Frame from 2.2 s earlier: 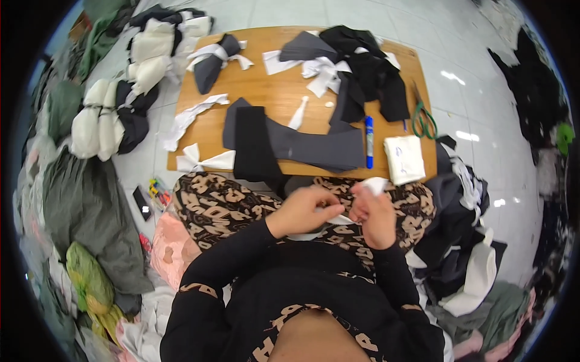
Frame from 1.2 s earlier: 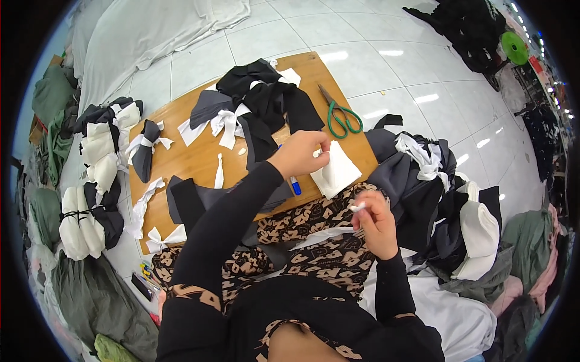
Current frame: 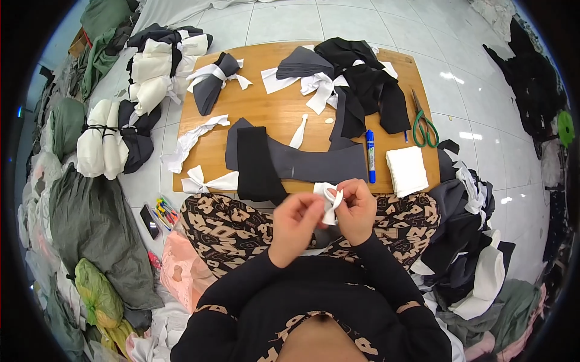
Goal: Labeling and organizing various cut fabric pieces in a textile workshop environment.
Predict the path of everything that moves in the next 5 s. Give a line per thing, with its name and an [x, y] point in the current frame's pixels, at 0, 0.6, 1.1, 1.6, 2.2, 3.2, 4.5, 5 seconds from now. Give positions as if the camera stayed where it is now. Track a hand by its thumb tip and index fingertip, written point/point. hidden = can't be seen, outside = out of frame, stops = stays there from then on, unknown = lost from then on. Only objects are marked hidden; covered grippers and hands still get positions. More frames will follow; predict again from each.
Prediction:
black fabric stack: [257, 165] [257, 165] [257, 165] [257, 165] [257, 165] [257, 165] [285, 191] [296, 171]
white fabric tie strip: [332, 204] [293, 199] [319, 199] [307, 210] [307, 188] [279, 199] [332, 164] [334, 163]
white marked label: [323, 191] [337, 227] hidden hidden hidden [275, 203] hidden hidden
left hand: [322, 204]/[327, 200] [201, 154]/[211, 165] [329, 203]/[333, 198] [316, 213]/[329, 195] [303, 198]/[313, 175] [234, 135]/[253, 146] [279, 159]/[276, 141] [277, 135]/[265, 145]
right hand: [328, 193]/[340, 195] [349, 210]/[347, 201] [352, 179]/[335, 186] [316, 205]/[311, 209] [309, 212]/[301, 198] [341, 199]/[346, 201] [285, 212]/[281, 201] [354, 175]/[359, 165]

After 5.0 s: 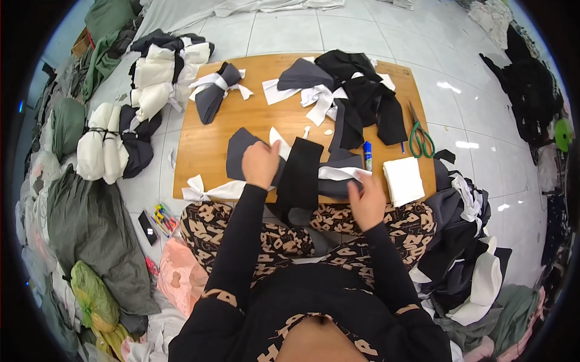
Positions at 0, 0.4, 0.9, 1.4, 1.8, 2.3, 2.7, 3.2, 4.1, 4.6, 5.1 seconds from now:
black fabric stack: [300, 176] [300, 176] [300, 176] [300, 176] [299, 185] [295, 186] [297, 188] [293, 185] [324, 223] [295, 220] [303, 218]
white fabric tie strip: [333, 173] [330, 175] [321, 184] [301, 161] [305, 170] [289, 178] [296, 183] [296, 170] [313, 175] [294, 192] [315, 191]
left hand: [278, 145]/[267, 154] [271, 139]/[265, 148] [264, 156]/[271, 154] [290, 173]/[292, 167] [301, 174]/[303, 168] [293, 172]/[290, 173] [294, 172]/[295, 181] [274, 165]/[266, 174] [333, 202]/[313, 207] [288, 162]/[294, 177] [304, 195]/[306, 188]
right hand: [353, 185]/[358, 176] [358, 181]/[360, 177] [314, 190]/[319, 184] [311, 156]/[314, 155] [311, 177]/[304, 153] [302, 186]/[300, 181] [308, 176]/[303, 165] [335, 166]/[339, 167] [330, 174]/[324, 163] [309, 205]/[311, 204] [313, 193]/[306, 204]

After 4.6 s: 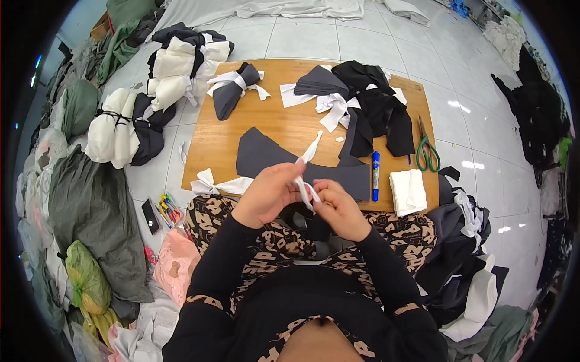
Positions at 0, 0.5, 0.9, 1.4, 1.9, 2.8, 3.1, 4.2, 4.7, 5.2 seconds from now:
black fabric stack: [304, 217] [311, 217] [299, 207] [291, 203] [280, 207] [243, 86] stops
white fabric tie strip: [305, 190] [325, 191] [290, 205] [289, 203] [279, 212] [233, 78] [236, 83] stops
curved grey fabric stack: [304, 169] [304, 169] [304, 169] [304, 169] [304, 169] [304, 169] [304, 169] [295, 162] [274, 97] [219, 183]
left hand: [301, 162]/[305, 177] [312, 196]/[315, 189] [298, 223]/[297, 222] [300, 218]/[304, 222] [266, 196]/[267, 196] [240, 104]/[232, 91] [250, 190]/[239, 179] [284, 181]/[284, 165] [280, 111]/[285, 98] [284, 138]/[294, 121]
right hand: [316, 206]/[318, 205] [321, 195]/[314, 205] [307, 234]/[302, 226] [310, 219]/[306, 208] [305, 224]/[309, 221] [339, 206]/[340, 201] [333, 162]/[337, 161] [325, 188]/[327, 174] [326, 137]/[322, 126] [286, 185]/[301, 130]

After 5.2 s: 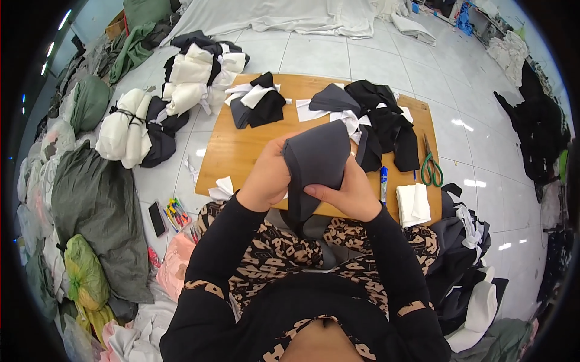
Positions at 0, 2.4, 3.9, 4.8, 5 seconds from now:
curved grey fabric stack: [314, 163] [287, 196] [289, 190] [279, 198] [286, 192]
knotted white strip with label: [223, 189] [264, 174] [278, 179] [280, 194] [294, 197]
left hand: [312, 147]/[320, 133] [281, 184]/[281, 181] [280, 178]/[278, 187] [231, 156]/[236, 165] [232, 146]/[236, 157]
right hand: [309, 190]/[324, 142] [294, 194]/[293, 190] [290, 189]/[290, 190] [293, 188]/[295, 205] [325, 200]/[326, 215]

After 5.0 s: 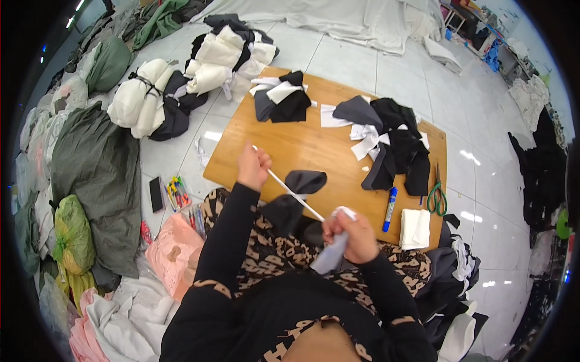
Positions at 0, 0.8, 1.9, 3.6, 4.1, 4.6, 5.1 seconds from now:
curved grey fabric stack: [295, 195] [311, 208] [310, 237] [291, 106] stops
knotted white strip with label: [304, 203] [302, 161] [306, 201] [294, 95] stops
grey fabric bundle with white ties: [369, 137] [369, 137] [369, 137] [369, 139] [384, 133] [304, 180] [291, 190]
left hand: [248, 140]/[250, 152] [298, 157]/[302, 175] [315, 217]/[313, 211] [303, 170]/[298, 151] [321, 166]/[359, 183] [238, 136]/[243, 133] [283, 196]/[277, 184]
right hand: [338, 212]/[335, 227] [318, 202]/[315, 203] [321, 215]/[320, 209] [373, 170]/[390, 157] [418, 158]/[399, 157] [359, 214]/[356, 207] [302, 199]/[304, 180]

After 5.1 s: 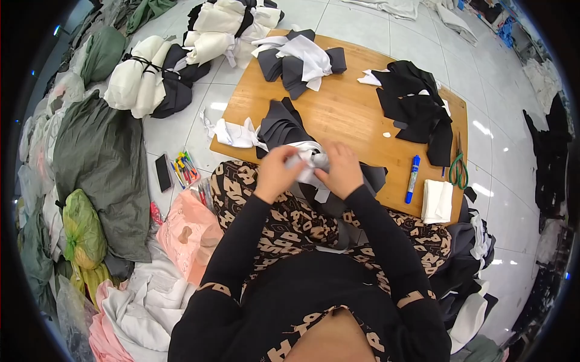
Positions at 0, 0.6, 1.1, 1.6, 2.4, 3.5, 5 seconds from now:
grey fabric bundle with white ties: [311, 158] [324, 156] [325, 177] [330, 201] [309, 171] [311, 9] [285, 136]
left hand: [302, 166]/[295, 152] [273, 118]/[273, 125] [316, 159]/[323, 161] [318, 183]/[332, 185] [265, 138]/[293, 133] [211, 14]/[217, 5] [302, 154]/[302, 148]
right hand: [322, 169]/[325, 148] [338, 178]/[331, 152] [342, 217]/[321, 192] [349, 239]/[330, 197] [323, 205]/[328, 152] [390, 34]/[381, 12] [426, 93]/[410, 117]

